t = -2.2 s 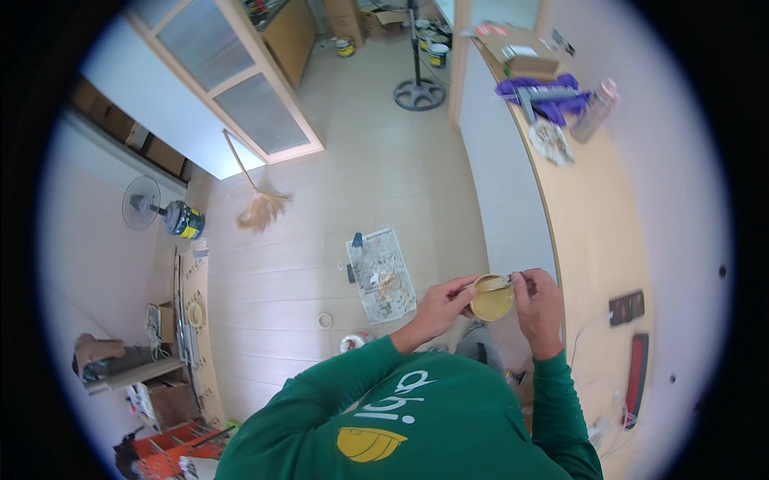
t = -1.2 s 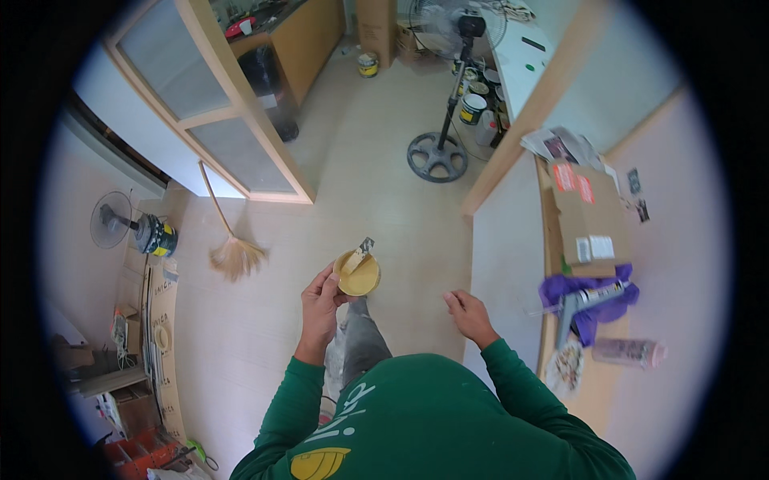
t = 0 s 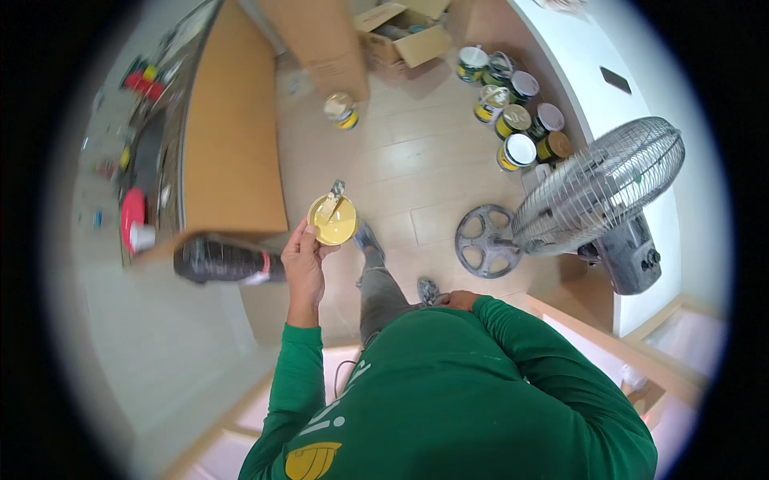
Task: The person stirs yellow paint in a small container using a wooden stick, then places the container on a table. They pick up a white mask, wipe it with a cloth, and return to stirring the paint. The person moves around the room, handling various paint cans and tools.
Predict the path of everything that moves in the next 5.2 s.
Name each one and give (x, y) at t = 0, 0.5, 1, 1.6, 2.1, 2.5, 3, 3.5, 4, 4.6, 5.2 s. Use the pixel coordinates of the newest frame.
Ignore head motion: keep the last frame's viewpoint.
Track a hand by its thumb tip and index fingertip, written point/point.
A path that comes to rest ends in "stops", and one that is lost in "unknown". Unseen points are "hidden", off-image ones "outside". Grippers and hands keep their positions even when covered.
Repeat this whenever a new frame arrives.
small round container of yellow paint: (333, 221) (369, 55) (420, 29) (469, 47) (475, 50) (478, 51) (488, 51) (488, 45) (484, 43) (488, 50) (487, 54)
small wooden-handled paint stirrer: (332, 200) (379, 40) (432, 20) (476, 43) (478, 47) (482, 48) (493, 48) (493, 42) (488, 39) (492, 47) (491, 50)
paint can with stained gold lid and white handle: (491, 102) (491, 102) (491, 102) (491, 102) (490, 100) (491, 103) (484, 101) (484, 99) (484, 103) (479, 103) (475, 107)
left hand: (309, 226)/(316, 212) (347, 63)/(357, 65) (399, 35)/(405, 40) (455, 49)/(457, 53) (465, 48)/(466, 51) (466, 45)/(468, 50) (473, 46)/(475, 50) (472, 39)/(475, 43) (471, 38)/(472, 42) (475, 47)/(477, 50) (472, 49)/(475, 52)
right hand: (438, 303)/(439, 300) (389, 226)/(398, 243) (411, 147)/(404, 178) (479, 110)/(479, 116) (500, 107)/(505, 107) (491, 118)/(496, 122) (467, 109)/(460, 114) (483, 96)/(498, 85) (478, 105)/(486, 89) (473, 102)/(488, 95) (469, 104)/(472, 104)

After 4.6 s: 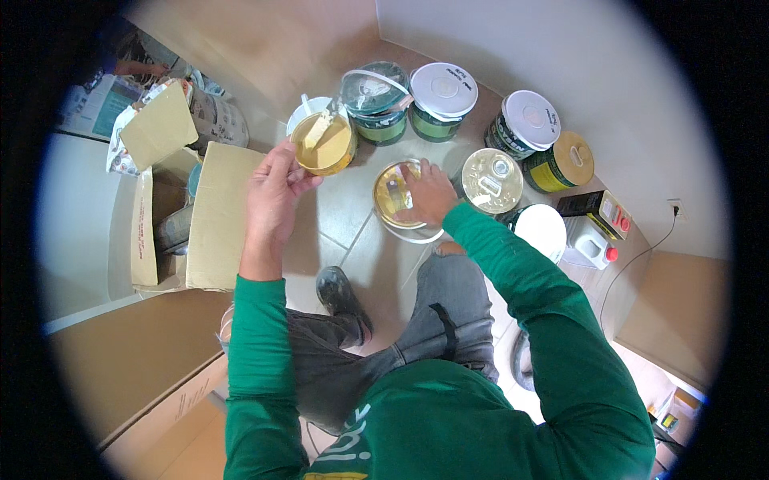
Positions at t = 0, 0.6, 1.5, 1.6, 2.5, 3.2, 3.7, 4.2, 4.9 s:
small round container of yellow paint: (323, 143) (331, 154) (486, 196) (491, 194) (497, 197) (497, 197) hidden hidden hidden
small wooden-handled paint stirrer: (322, 124) (331, 132) (493, 186) (497, 185) (510, 198) hidden hidden hidden hidden
left hand: (289, 142)/(305, 135) (290, 152)/(307, 141) (469, 184)/(470, 178) (476, 185)/(476, 179) (409, 244)/(412, 233) (283, 412)/(286, 399) outside outside outside
right hand: (399, 215)/(408, 168) (392, 207)/(396, 199) (455, 295)/(459, 285) (456, 295)/(460, 285) (431, 310)/(450, 283) outside/(412, 468) outside outside outside

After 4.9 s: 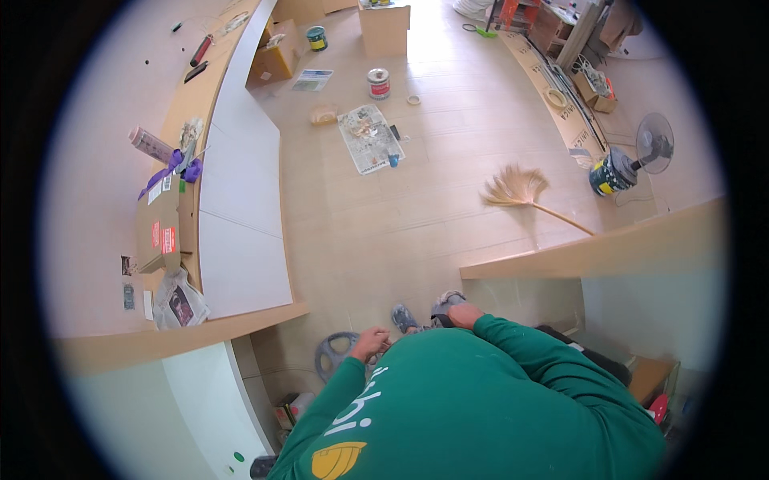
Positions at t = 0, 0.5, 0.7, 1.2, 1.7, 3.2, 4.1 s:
left hand: (388, 333)/(390, 335) (336, 257)/(334, 266) (362, 64)/(366, 73) outside outside outside outside
right hand: (448, 322)/(453, 321) (435, 175)/(434, 174) (488, 49)/(486, 48) (528, 154)/(532, 156) (494, 90)/(494, 96) outside outside

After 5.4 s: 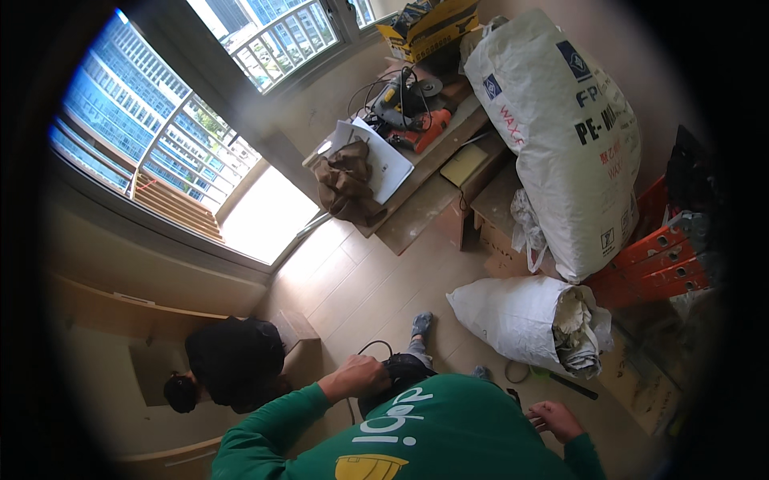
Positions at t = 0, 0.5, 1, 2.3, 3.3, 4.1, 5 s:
putty knife with pale handle: (318, 152) (318, 152) (318, 152) (322, 154) (310, 215) (307, 207) (293, 233)
left hand: (386, 383)/(376, 384) (365, 336)/(356, 333) (427, 254)/(433, 251) (322, 169)/(322, 164) (349, 118)/(351, 120) (384, 91)/(387, 94) (388, 35)/(393, 34)
right hand: (536, 409)/(531, 413) (506, 437)/(505, 441) (516, 382)/(517, 386) (312, 192)/(319, 193) (318, 217)/(324, 221) (308, 215)/(312, 221) (297, 242)/(294, 246)

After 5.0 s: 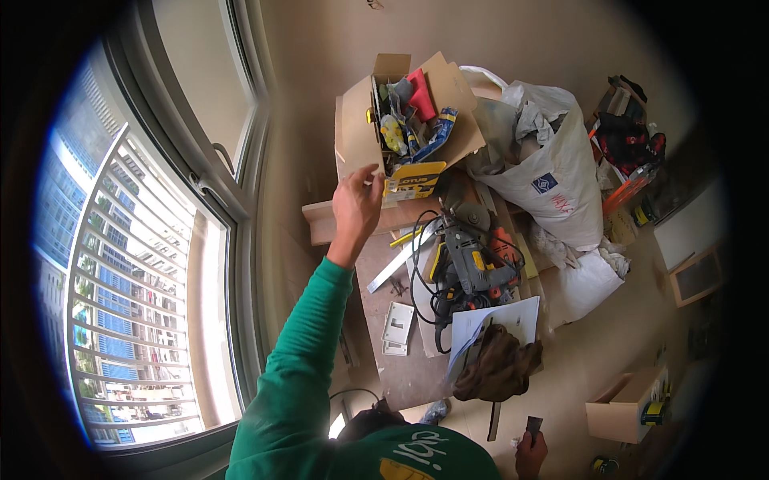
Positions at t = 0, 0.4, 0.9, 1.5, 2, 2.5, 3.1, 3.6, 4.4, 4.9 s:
putty knife with pale handle: (532, 433) (518, 439) (517, 423) (518, 412) (521, 408) (527, 413) (524, 421) (521, 419) (525, 425) (523, 435)
red pouch: (421, 95) (421, 95) (421, 95) (421, 95) (421, 95) (403, 81) (397, 90) (424, 89) stops
left hand: (384, 175)/(374, 168) (433, 136)/(421, 125) (408, 119)/(403, 107) (428, 112)/(424, 104) (421, 138)/(413, 133) (419, 108)/(410, 105) (389, 83)/(386, 81) (416, 132)/(411, 122) (407, 129)/(410, 118) (417, 146)/(407, 138)
right hand: (528, 434)/(524, 439) (516, 440)/(512, 445) (515, 427)/(513, 433) (516, 419)/(514, 425) (520, 414)/(517, 421) (520, 420)/(517, 425) (514, 427)/(515, 427) (513, 428)/(512, 428) (519, 431)/(521, 427) (515, 443)/(519, 436)

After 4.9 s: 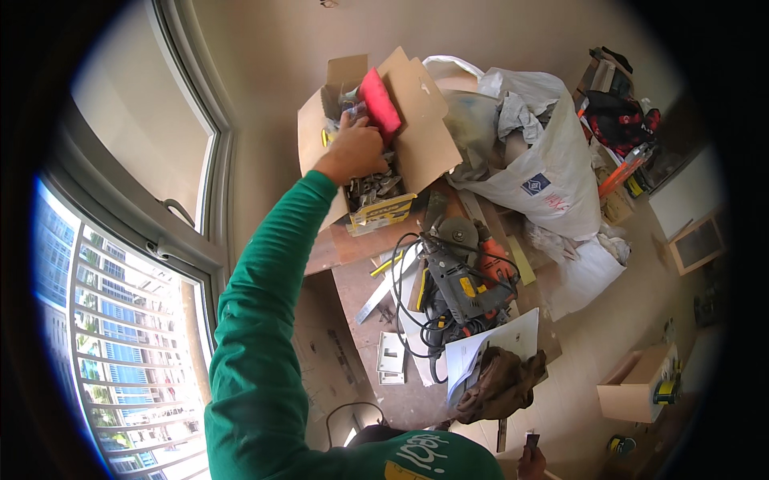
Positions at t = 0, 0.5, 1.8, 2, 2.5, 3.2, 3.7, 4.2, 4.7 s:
putty knife with pale handle: (531, 446) (568, 429) (637, 443) (637, 463) outside outside (647, 462) (680, 412) (689, 372)
slim plastic blade case with yellow label: hidden (395, 134) (625, 432) (627, 457) (628, 479) (627, 478) (644, 452) (676, 398) (688, 358)
left hand: (385, 162)/(373, 153) (396, 136)/(400, 135) (610, 428)/(631, 425) (615, 460)/(633, 452) outside/(630, 474) (626, 471)/(611, 475) (643, 450)/(634, 456) (671, 400)/(671, 396) (686, 358)/(690, 354)
right hand: (525, 450)/(529, 441) (561, 426)/(556, 433) (634, 440)/(628, 430) (637, 458)/(628, 458) outside outside/(632, 476) (653, 456)/(649, 446) (683, 404)/(680, 398) (689, 364)/(686, 363)

